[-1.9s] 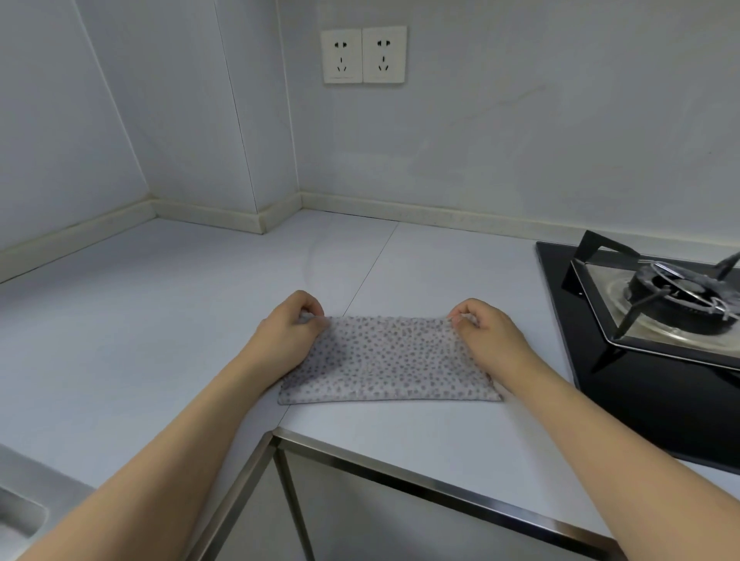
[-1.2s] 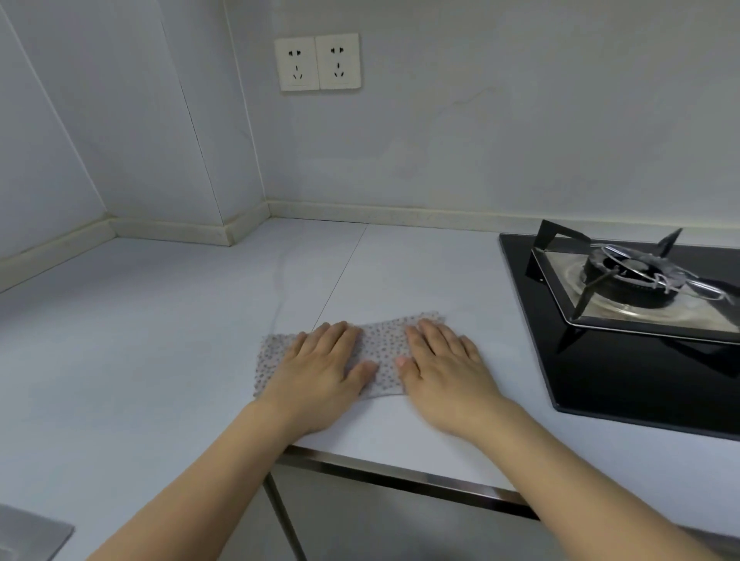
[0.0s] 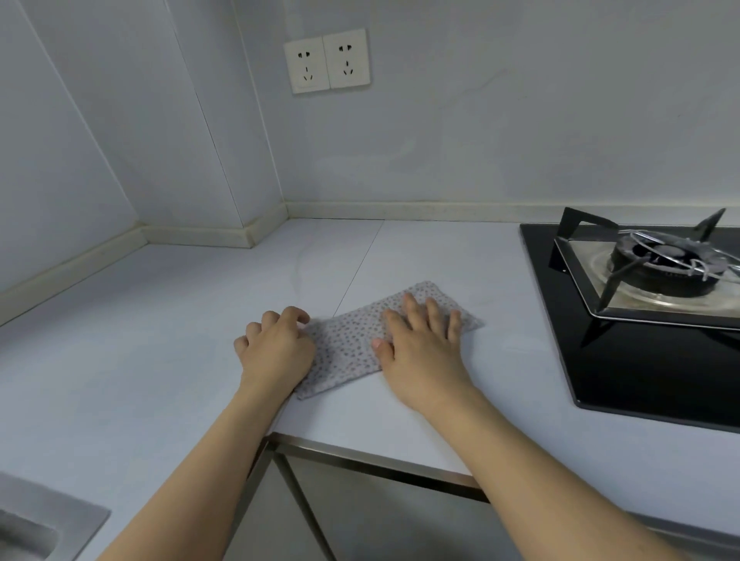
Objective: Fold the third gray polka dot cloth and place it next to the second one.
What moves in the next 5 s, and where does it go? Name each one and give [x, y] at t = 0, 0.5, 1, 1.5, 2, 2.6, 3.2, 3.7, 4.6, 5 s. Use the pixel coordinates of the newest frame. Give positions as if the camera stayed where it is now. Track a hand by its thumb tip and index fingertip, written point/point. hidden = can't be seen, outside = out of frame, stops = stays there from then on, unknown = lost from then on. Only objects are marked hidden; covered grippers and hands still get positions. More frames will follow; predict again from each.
gray polka dot cloth: [376, 338] [350, 368] [339, 417] [372, 375] [375, 373] [359, 371] [365, 365] [369, 372] [397, 352] [400, 358]
left hand: [290, 334]/[304, 314] [253, 401]/[272, 371] [277, 419]/[279, 412] [350, 328]/[342, 341] [339, 353]/[338, 332] [339, 451]/[355, 436] [357, 386]/[350, 346] [342, 347]/[341, 330] [377, 324]/[376, 315] [366, 319]/[372, 324]
right hand: [383, 331]/[390, 306] [324, 477]/[339, 413] [351, 409]/[390, 440] [412, 344]/[427, 360] [420, 335]/[420, 338] [422, 340]/[424, 340] [426, 337]/[423, 338] [423, 337]/[441, 345] [433, 305]/[429, 313] [439, 313]/[435, 330]

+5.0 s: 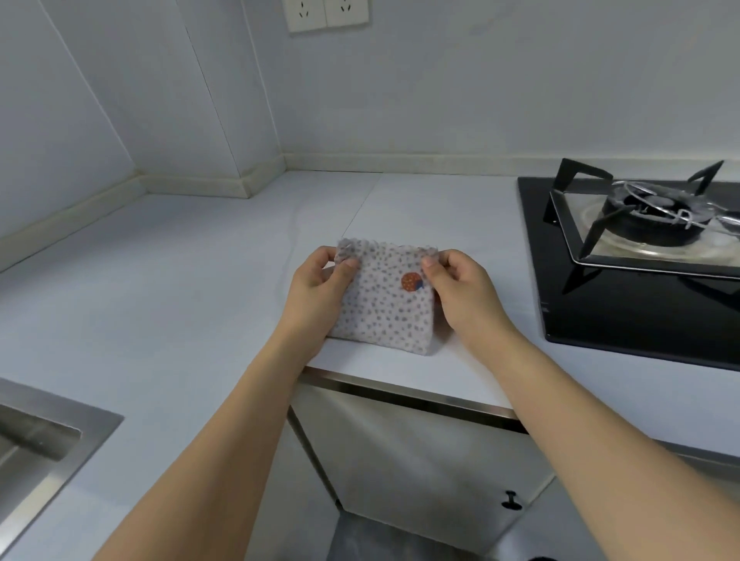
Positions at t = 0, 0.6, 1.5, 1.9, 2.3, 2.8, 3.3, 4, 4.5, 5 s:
gray polka dot cloth: [385, 296] [526, 116] outside outside outside outside outside outside outside outside
left hand: [354, 258]/[359, 264] [472, 58]/[473, 90] outside outside outside outside outside outside outside outside
right hand: [424, 254]/[420, 271] [616, 41]/[587, 84] outside outside outside outside outside outside outside outside

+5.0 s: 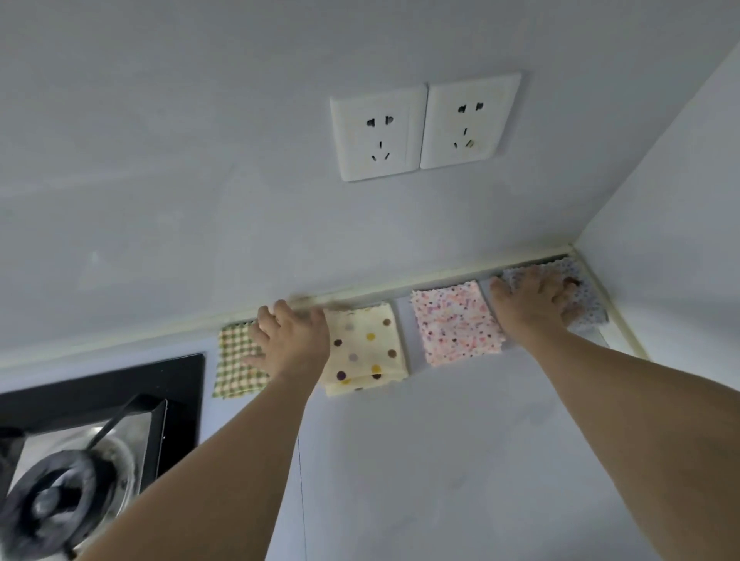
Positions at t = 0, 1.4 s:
gray polka dot cloth: [555, 296] [502, 304]
green checkered cloth: [254, 357] [290, 351]
pink speckled cloth: [456, 323] [430, 320]
left hand: [312, 312]/[283, 305] [335, 308]/[293, 312]
right hand: [497, 279]/[538, 269] [443, 296]/[483, 288]

